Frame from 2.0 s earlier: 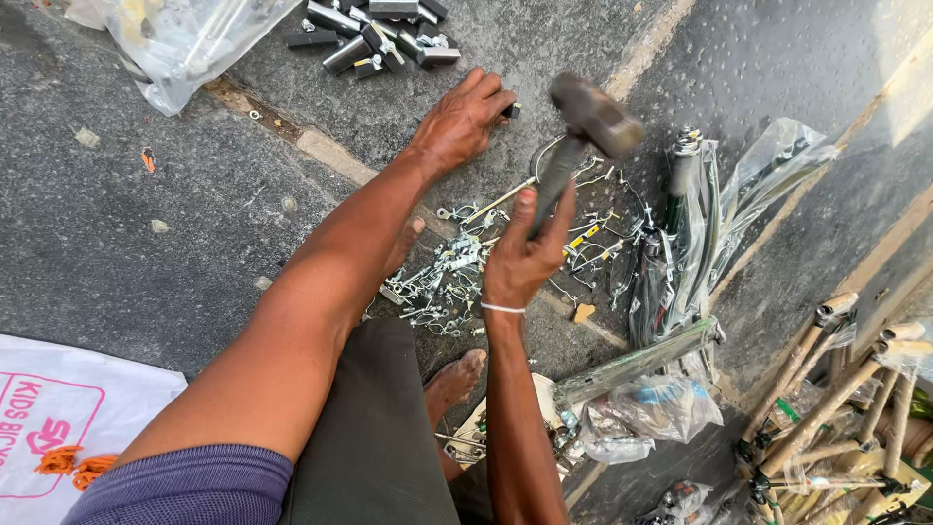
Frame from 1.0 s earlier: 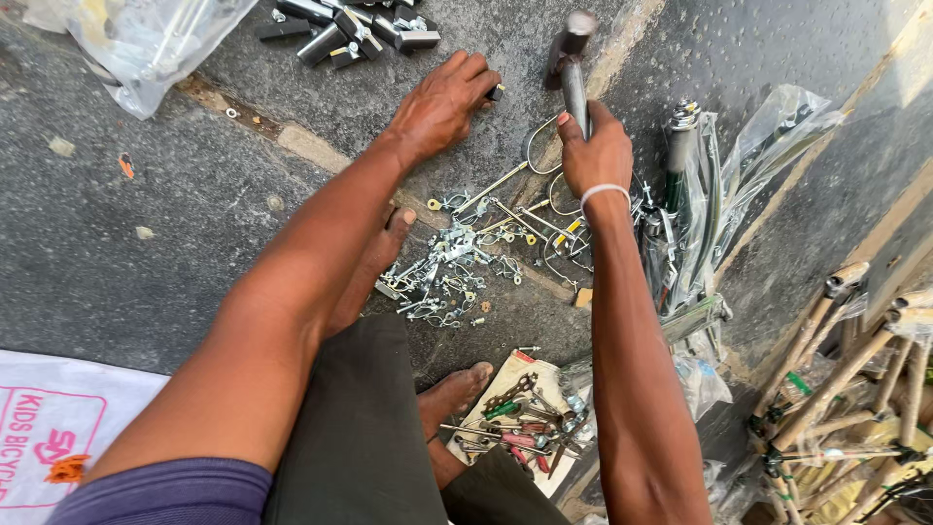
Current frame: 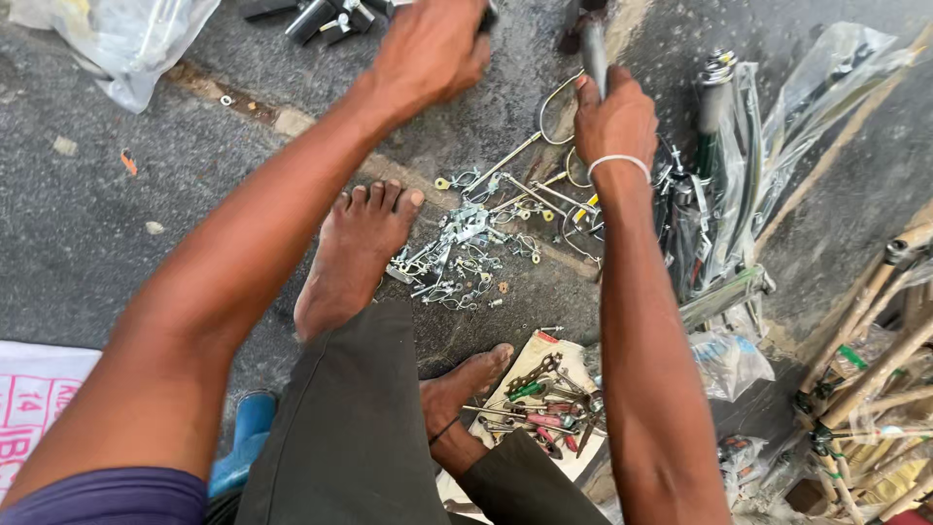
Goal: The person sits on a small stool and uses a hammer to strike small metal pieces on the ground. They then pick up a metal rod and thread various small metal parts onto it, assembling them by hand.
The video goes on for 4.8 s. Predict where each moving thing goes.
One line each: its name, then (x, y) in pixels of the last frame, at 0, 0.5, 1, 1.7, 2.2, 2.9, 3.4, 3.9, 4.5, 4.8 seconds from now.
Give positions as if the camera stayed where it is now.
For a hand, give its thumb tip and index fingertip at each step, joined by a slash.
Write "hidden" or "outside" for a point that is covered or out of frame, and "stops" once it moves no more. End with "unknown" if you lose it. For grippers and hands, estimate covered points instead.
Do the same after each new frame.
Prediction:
short sledge hammer: (595, 55) (615, 85) (589, 73) (570, 65) (577, 109) (537, 96) (587, 68) (597, 83) (580, 337) (576, 335)
black brake pad with bolt: hidden hidden hidden (509, 95) (503, 56) (494, 45) (485, 18) hidden hidden hidden
left hand: (474, 50)/(477, 32) (418, 84)/(418, 76) (425, 289)/(431, 275) (510, 111)/(518, 81) (498, 67)/(507, 38) (493, 53)/(503, 27) (467, 52)/(478, 33) unknown
right hand: (581, 80)/(605, 85) (556, 68)/(585, 66) (572, 82)/(595, 74) (556, 91)/(582, 70) (551, 127)/(530, 167) (517, 120)/(514, 152) (583, 96)/(601, 70) (585, 101)/(602, 82) (564, 331)/(585, 329) (552, 328)/(562, 314)

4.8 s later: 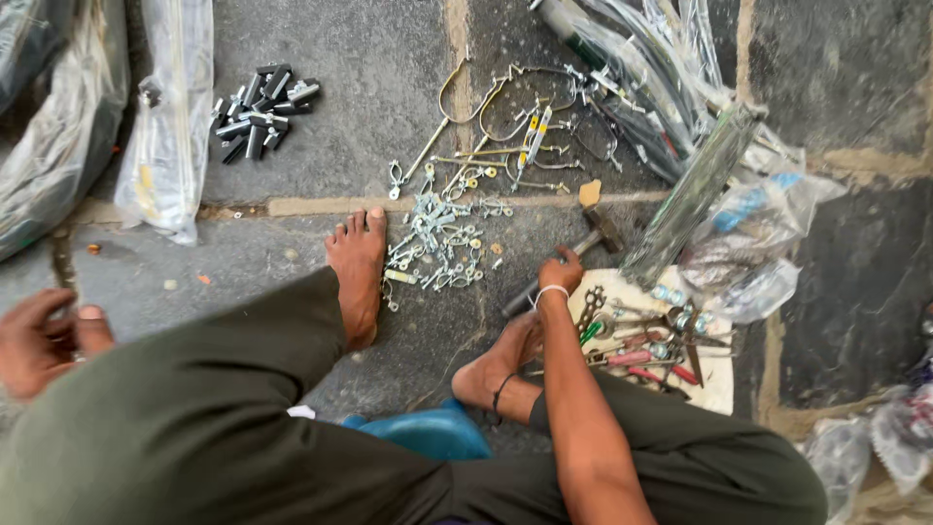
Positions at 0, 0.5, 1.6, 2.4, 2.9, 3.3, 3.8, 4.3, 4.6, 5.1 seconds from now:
short sledge hammer: (571, 255) (541, 251) stops
bunch of long silver bolts: hidden hidden hidden hidden (378, 173) (347, 164) (354, 148) (337, 157) (332, 166) (346, 174)
left hand: (112, 310)/(106, 305) (80, 210)/(45, 196) (361, 43)/(360, 27) (365, 64)/(369, 63) (389, 128)/(400, 173) (372, 104)/(377, 149) (363, 117)/(378, 121) (370, 103)/(375, 109) (355, 89)/(375, 130) (368, 109)/(389, 149)
right hand: (551, 261)/(560, 246) (391, 253)/(387, 228) (459, 211)/(459, 200) (445, 197)/(449, 187) (409, 182)/(414, 173) (459, 202)/(465, 201) (434, 248)/(448, 246) (411, 276)/(410, 261) (406, 235)/(416, 234) (561, 237)/(570, 237)

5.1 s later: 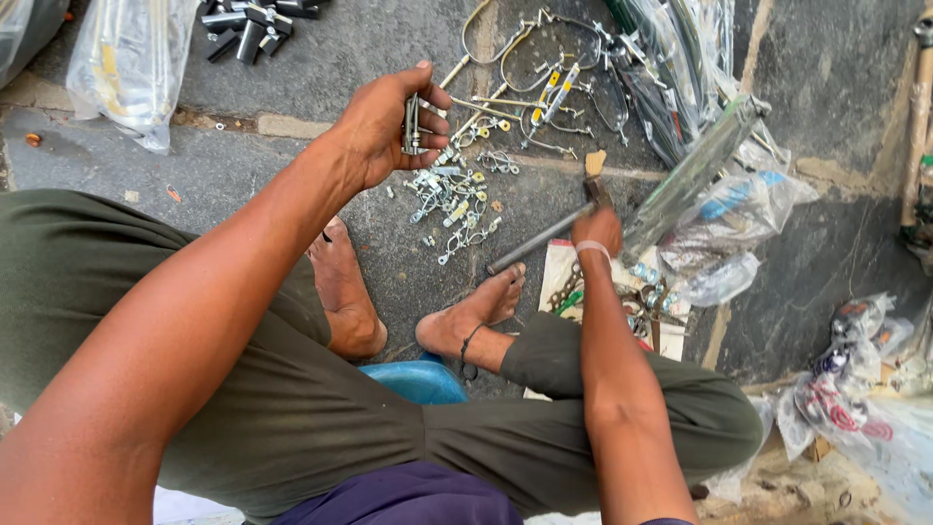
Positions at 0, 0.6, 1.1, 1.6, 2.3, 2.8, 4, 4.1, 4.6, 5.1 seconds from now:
bunch of long silver bolts: (413, 127) (417, 122) (428, 138) (524, 186) (538, 195) (548, 201) stops
left hand: (424, 67)/(441, 109) (414, 56)/(444, 97) (423, 53)/(468, 110) (420, 41)/(439, 86) (420, 22)/(441, 64) (382, 24)/(404, 67) (382, 46)/(389, 82) (381, 43)/(390, 80) (387, 46)/(393, 82) (414, 54)/(418, 93)
right hand: (585, 210)/(593, 210) (568, 199)/(576, 206) (512, 99)/(482, 111) (522, 170)/(524, 161) (543, 185)/(548, 176) (460, 161)/(456, 143) (400, 157)/(402, 147) (395, 169)/(397, 158) (386, 206)/(386, 191) (447, 143)/(453, 144)

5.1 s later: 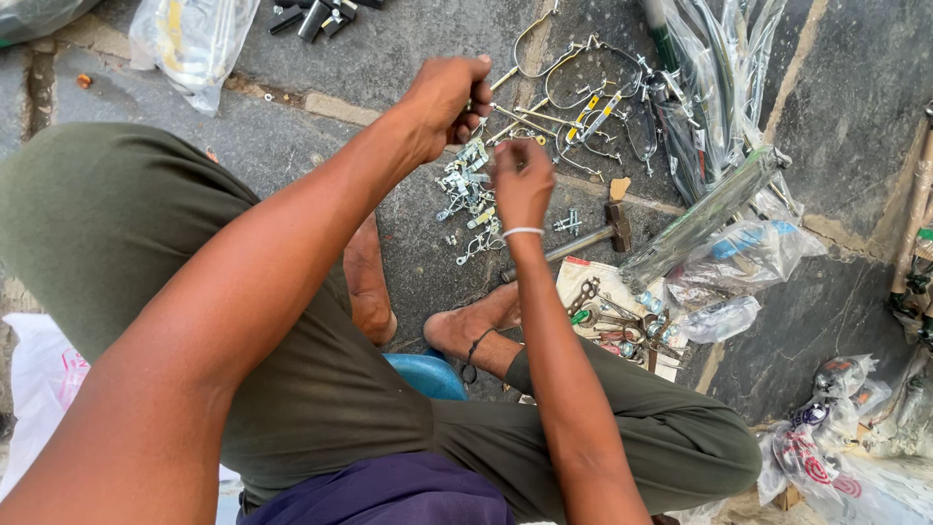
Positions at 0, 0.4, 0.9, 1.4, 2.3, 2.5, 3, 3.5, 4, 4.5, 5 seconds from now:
handful of small silver bolts and nuts: (469, 105) hidden hidden hidden (471, 116) hidden hidden hidden hidden (453, 119) (451, 125)
left hand: (485, 61)/(481, 97) (488, 64)/(484, 97) (487, 66)/(482, 100) (484, 61)/(482, 98) (490, 67)/(482, 109) (479, 58)/(475, 98) (473, 59)/(475, 97) (473, 60)/(473, 96) (469, 60)/(469, 95) (467, 68)/(469, 104) (463, 77)/(469, 109)
right hand: (493, 150)/(496, 152) (445, 244)/(450, 231) (488, 168)/(487, 167) (442, 192)/(449, 186) (513, 160)/(511, 159) (474, 211)/(478, 194) (440, 171)/(451, 157) (464, 172)/(471, 163) (424, 191)/(425, 175) (497, 133)/(497, 130) (480, 204)/(489, 195)

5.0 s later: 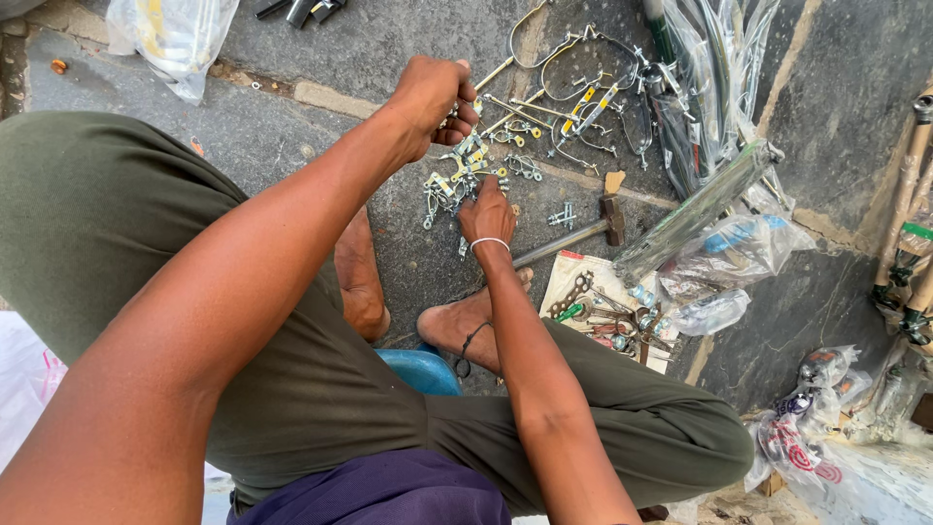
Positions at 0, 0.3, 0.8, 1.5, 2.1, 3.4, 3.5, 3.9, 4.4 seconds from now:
handful of small silver bolts and nuts: (450, 115) hidden hidden hidden (452, 136) (467, 143) (467, 147) (474, 146) (464, 141)
left hand: (464, 66)/(470, 100) (482, 84)/(472, 119) (473, 77)/(465, 111) (475, 82)/(469, 115) (479, 93)/(475, 124) (486, 104)/(489, 130) (485, 106)/(487, 131) (488, 98)/(489, 125) (488, 89)/(484, 118)
right hand: (476, 197)/(485, 188) (502, 149)/(499, 147) (447, 215)/(456, 203) (444, 207)/(444, 191) (485, 191)/(486, 183) (507, 195)/(515, 186) (511, 193)/(515, 185) (520, 141)/(522, 129) (480, 227)/(491, 220)

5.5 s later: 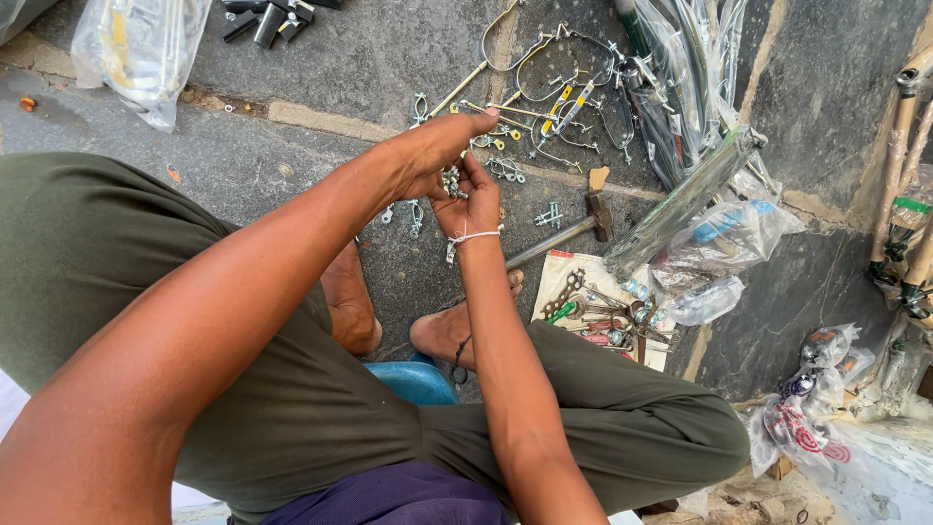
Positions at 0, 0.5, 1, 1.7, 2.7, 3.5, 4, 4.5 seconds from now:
handful of small silver bolts and nuts: (453, 181) (445, 195) (490, 199) (556, 201) stops
left hand: (493, 114)/(475, 124) (486, 97)/(481, 134) (467, 73)/(465, 102) (467, 78)/(466, 104) (472, 17)/(479, 47) (475, 23)/(476, 50) stops
right hand: (474, 157)/(461, 153) (456, 167)/(449, 177) (488, 170)/(485, 187) (569, 202)/(566, 197) (471, 199)/(459, 173) (477, 197)/(470, 188) (418, 198)/(416, 177) (413, 200)/(412, 181)

